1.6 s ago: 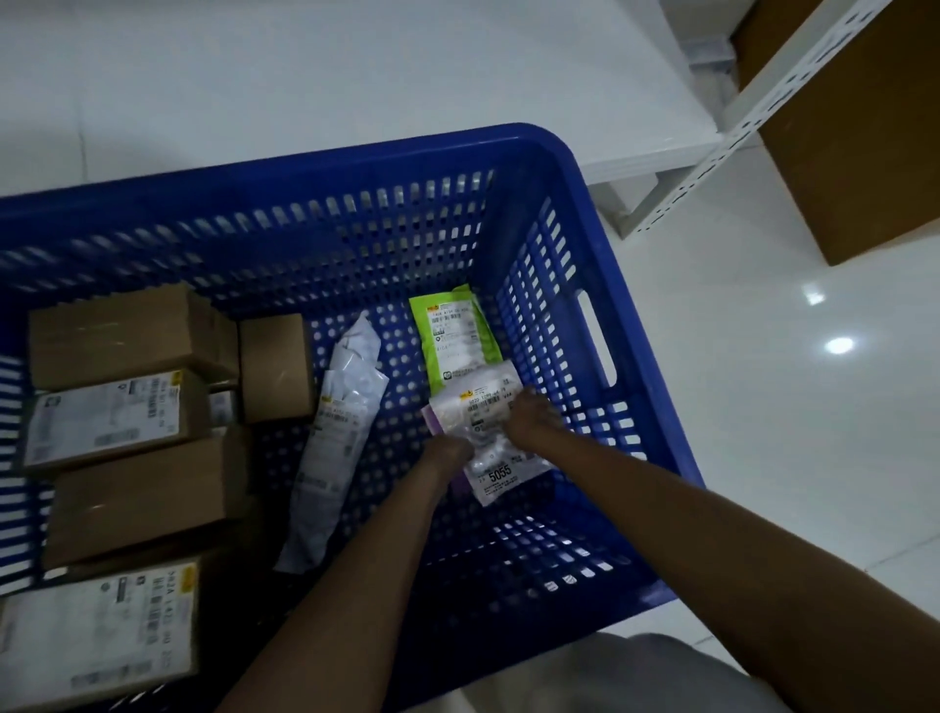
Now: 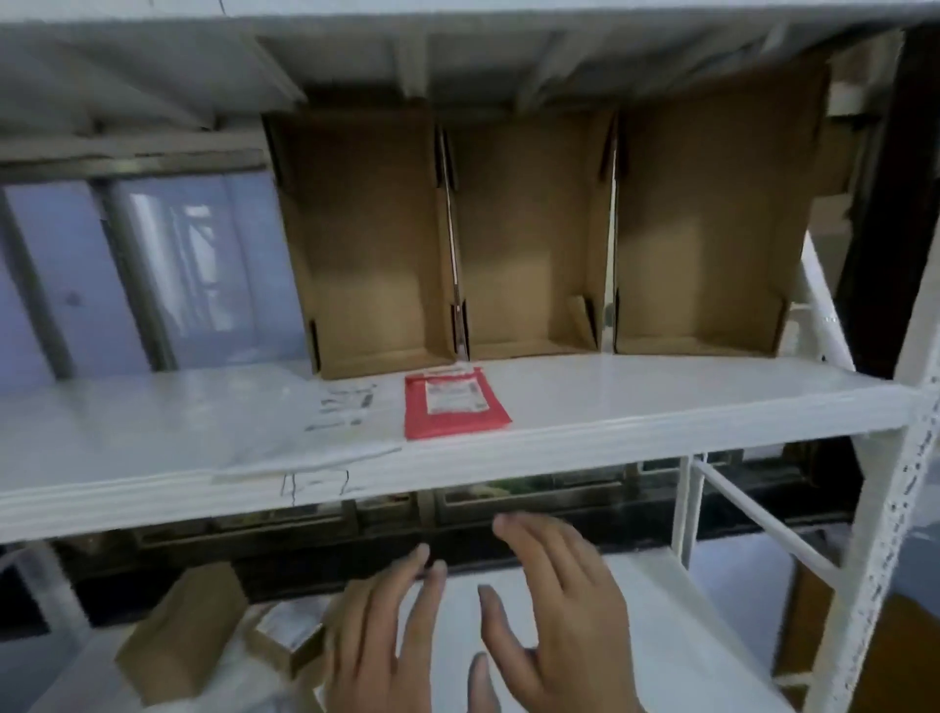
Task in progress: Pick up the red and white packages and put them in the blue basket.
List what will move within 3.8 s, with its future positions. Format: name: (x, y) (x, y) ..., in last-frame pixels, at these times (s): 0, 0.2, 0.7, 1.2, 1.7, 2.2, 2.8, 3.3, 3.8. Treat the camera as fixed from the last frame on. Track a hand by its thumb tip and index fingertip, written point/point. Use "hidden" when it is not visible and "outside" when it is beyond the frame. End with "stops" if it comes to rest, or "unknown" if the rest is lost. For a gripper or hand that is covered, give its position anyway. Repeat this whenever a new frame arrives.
red package with white label: (454, 403) (454, 403) (440, 394) (448, 343) (391, 399) (399, 406) (378, 410) outside outside
white plastic mailer: (326, 426) (326, 426) (322, 417) (402, 416) (347, 420) (395, 452) (398, 446) outside outside
left hand: (492, 623)/(466, 545) (401, 412)/(373, 374) (378, 419)/(365, 397) (401, 389)/(393, 385) (331, 402)/(342, 410) (387, 410)/(376, 399) (363, 409)/(365, 393) outside outside
right hand: (484, 566)/(489, 513) (438, 383)/(451, 360) (401, 437)/(428, 393) (440, 351)/(428, 319) (345, 440)/(373, 403) (426, 399)/(447, 403) (411, 397)/(413, 391) outside outside

